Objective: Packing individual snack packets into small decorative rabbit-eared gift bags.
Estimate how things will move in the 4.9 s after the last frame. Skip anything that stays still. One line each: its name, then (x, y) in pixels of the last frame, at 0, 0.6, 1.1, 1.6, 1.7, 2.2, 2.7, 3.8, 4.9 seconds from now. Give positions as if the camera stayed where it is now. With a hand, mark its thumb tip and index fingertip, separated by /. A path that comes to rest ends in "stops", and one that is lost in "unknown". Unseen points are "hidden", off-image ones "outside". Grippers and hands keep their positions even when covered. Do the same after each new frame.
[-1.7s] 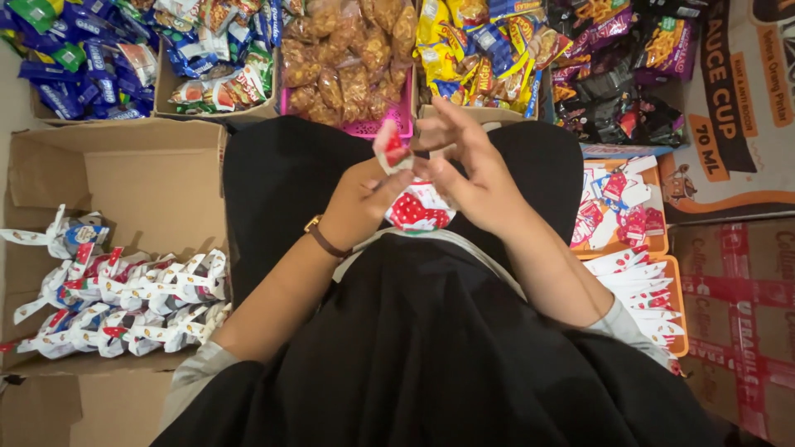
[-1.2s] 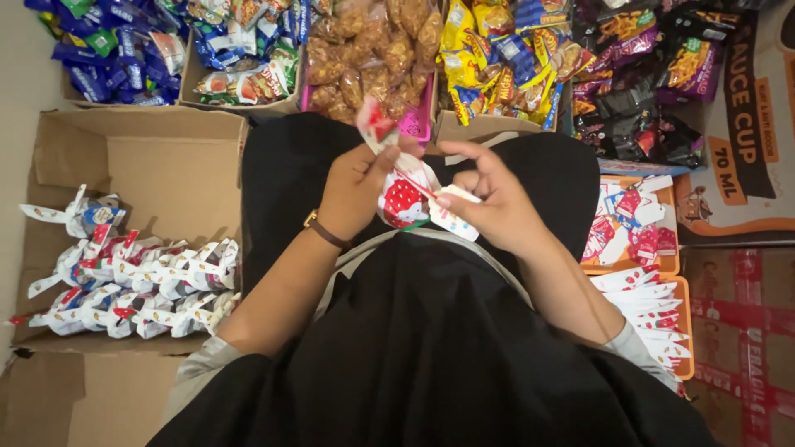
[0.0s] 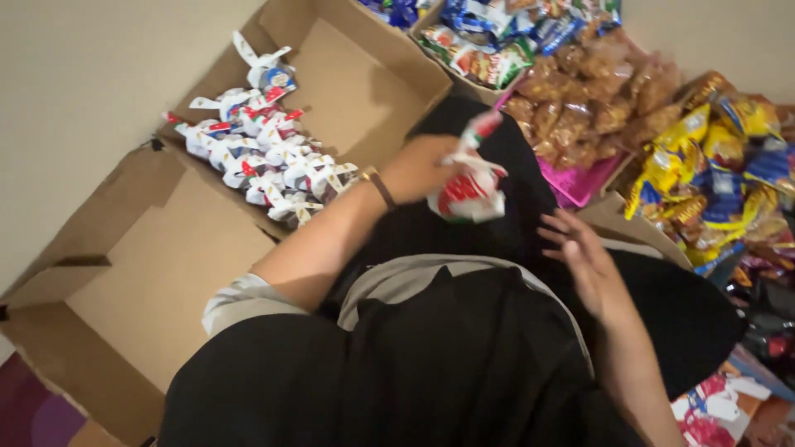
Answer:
strawberry-print gift bag with tag: (468, 189) (312, 77) (312, 86) (286, 89) stops
penguin-print rabbit-eared gift bag: hidden hidden hidden hidden hidden outside outside outside (619, 295)
left hand: (466, 172)/(469, 157) (286, 69)/(309, 47) (298, 71)/(299, 71) (337, 90)/(323, 61) (363, 94)/(358, 74) (440, 118)/(450, 118) (438, 96)/(449, 98) (572, 222)/(571, 232) (616, 313)/(640, 283)
right hand: (572, 244)/(559, 211) (629, 246)/(627, 233) (639, 249)/(639, 236) (705, 291)/(716, 280) (713, 310)/(724, 295) outside outside outside (599, 300)/(618, 310)

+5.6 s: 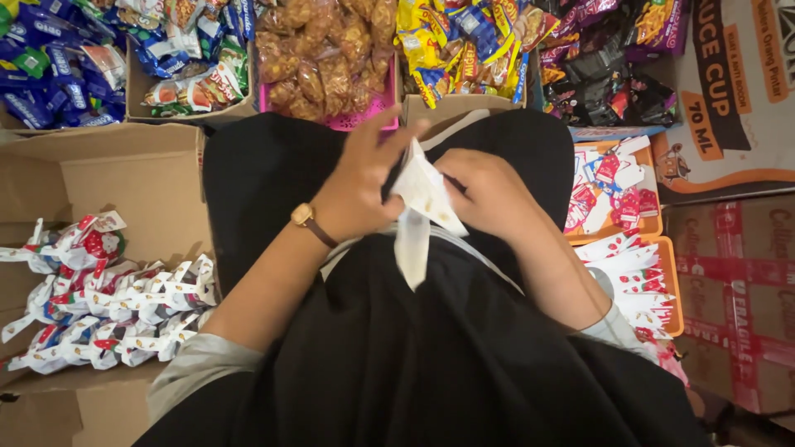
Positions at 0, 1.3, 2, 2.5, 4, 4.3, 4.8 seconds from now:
penguin-print rabbit-eared gift bag: (420, 196) (422, 223) (342, 174) (284, 156) (296, 184) (289, 191) (290, 198)
clear packet of brown snacks: hidden hidden (271, 72) (284, 86) (313, 185) (299, 196) (289, 204)
left hand: (397, 194)/(424, 124) (419, 203)/(444, 193) (325, 161)/(345, 141) (275, 136)/(292, 118) (267, 159)/(286, 137) (266, 174)/(288, 150) (273, 175)/(296, 151)
right hand: (439, 180)/(441, 182) (421, 260)/(412, 222) (379, 74)/(362, 72) (274, 78)/(260, 61) (338, 180)/(332, 163) (323, 189)/(308, 188) (318, 206)/(291, 200)

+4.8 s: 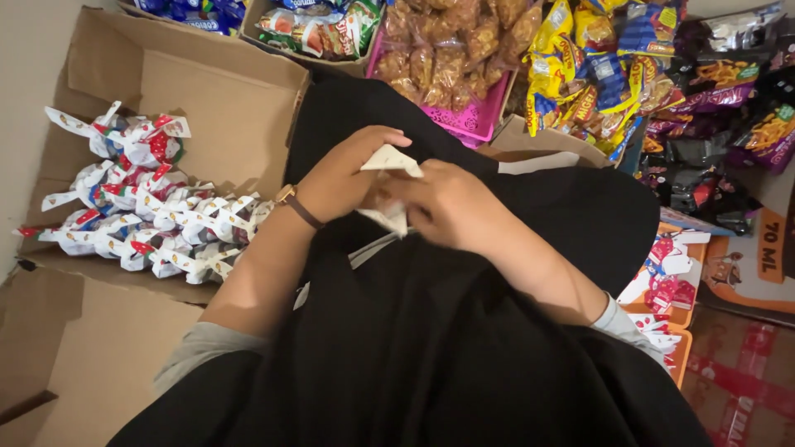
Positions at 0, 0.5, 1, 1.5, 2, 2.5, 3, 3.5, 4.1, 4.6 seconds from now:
penguin-print rabbit-eared gift bag: (388, 189) (390, 202) (383, 200) (380, 208) (384, 189) (381, 160) (384, 167) (383, 167) (377, 187) (379, 191)
green, white and orange snack packet: hidden hidden hidden hidden (281, 18) (281, 18) (291, 16) (297, 22) (368, 160) hidden
left hand: (376, 159)/(408, 144) (375, 161)/(407, 144) (373, 150)/(393, 149) (374, 178)/(386, 167) (373, 155)/(393, 127) (344, 59)/(359, 38) (325, 54)/(320, 24) (301, 22)/(295, 35) (365, 189)/(349, 161) (377, 169)/(381, 113)
right hand: (408, 206)/(386, 191) (404, 196)/(395, 191) (396, 205)/(386, 203) (402, 224)/(390, 222) (400, 201)/(375, 191) (387, 181)/(366, 169) (394, 187)/(368, 166) (390, 187)/(367, 166) (392, 195)/(371, 178) (396, 201)/(370, 184)

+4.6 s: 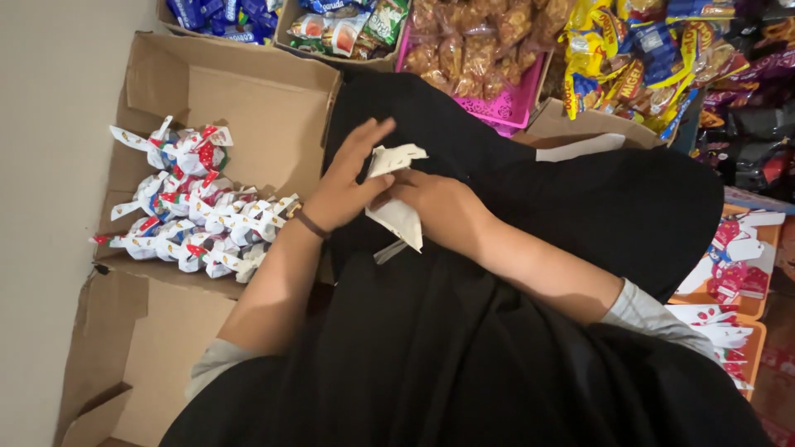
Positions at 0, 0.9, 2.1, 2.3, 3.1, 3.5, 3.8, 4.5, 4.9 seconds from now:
penguin-print rabbit-eared gift bag: (394, 199) (388, 197) (365, 141) (372, 157) (377, 159) (379, 163) (379, 168) (373, 196) (390, 218)
blue snack packet: hidden hidden hidden hidden outside outside outside (286, 178) (356, 183)
left hand: (390, 176)/(391, 120) (376, 165)/(401, 135) (297, 39)/(295, 33) (282, 22)/(275, 11) outside outside outside (261, 174)/(246, 159) (340, 194)/(351, 200)
right hand: (412, 208)/(384, 193) (416, 210)/(405, 200) (394, 155)/(376, 154) (392, 155)/(366, 157) (389, 162)/(376, 152) (399, 173)/(375, 150) (397, 174)/(371, 155) (394, 190)/(368, 190) (402, 196)/(384, 204)

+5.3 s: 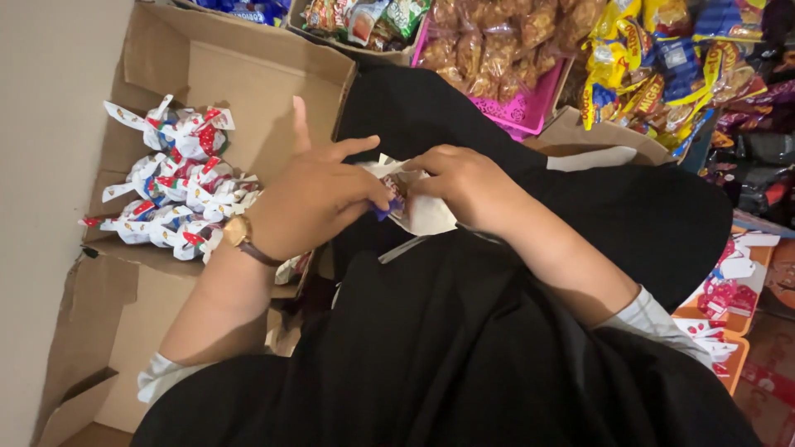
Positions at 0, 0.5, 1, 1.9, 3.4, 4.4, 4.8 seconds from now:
penguin-print rabbit-eared gift bag: (416, 201) (411, 192) (408, 191) (421, 172) (479, 183) (560, 235) (548, 238)
blue snack packet: (384, 204) (397, 189) (405, 178) hidden hidden hidden hidden
left hand: (369, 202)/(379, 205) (392, 171)/(396, 182) (371, 188)/(379, 133) (402, 164)/(398, 162) (454, 123)/(473, 136) (546, 187)/(562, 180) (544, 186)/(558, 180)
right hand: (431, 197)/(410, 193) (427, 181)/(414, 190) (420, 205)/(414, 204) (459, 157)/(455, 148) (529, 127)/(525, 121) (715, 180)/(766, 158) outside

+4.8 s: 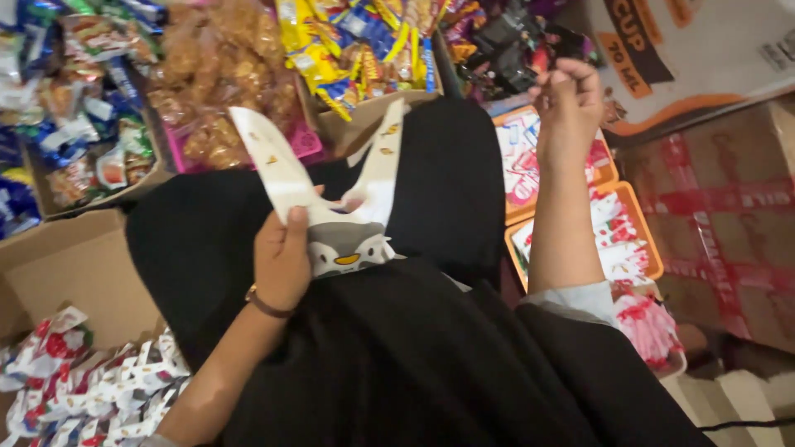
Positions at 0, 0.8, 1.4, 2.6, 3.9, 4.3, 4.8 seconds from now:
penguin-print rabbit-eared gift bag: (345, 242) (364, 239) (360, 241) (346, 245) (330, 251) (330, 252) (316, 243)
white gift tag with red loop: hidden hidden (537, 142) (546, 60) (376, 227) (350, 219) (406, 242)
left hand: (300, 212)/(319, 194) (314, 203)/(337, 189) (310, 204)/(334, 190) (300, 222)/(320, 202) (288, 235)/(320, 218) (270, 231)/(300, 204) (250, 230)/(277, 209)
right hand: (556, 79)/(563, 68) (512, 173)/(515, 178) (537, 132)/(539, 143) (577, 82)/(593, 8) (384, 201)/(390, 131) (353, 234)/(360, 200) (386, 229)/(364, 169)

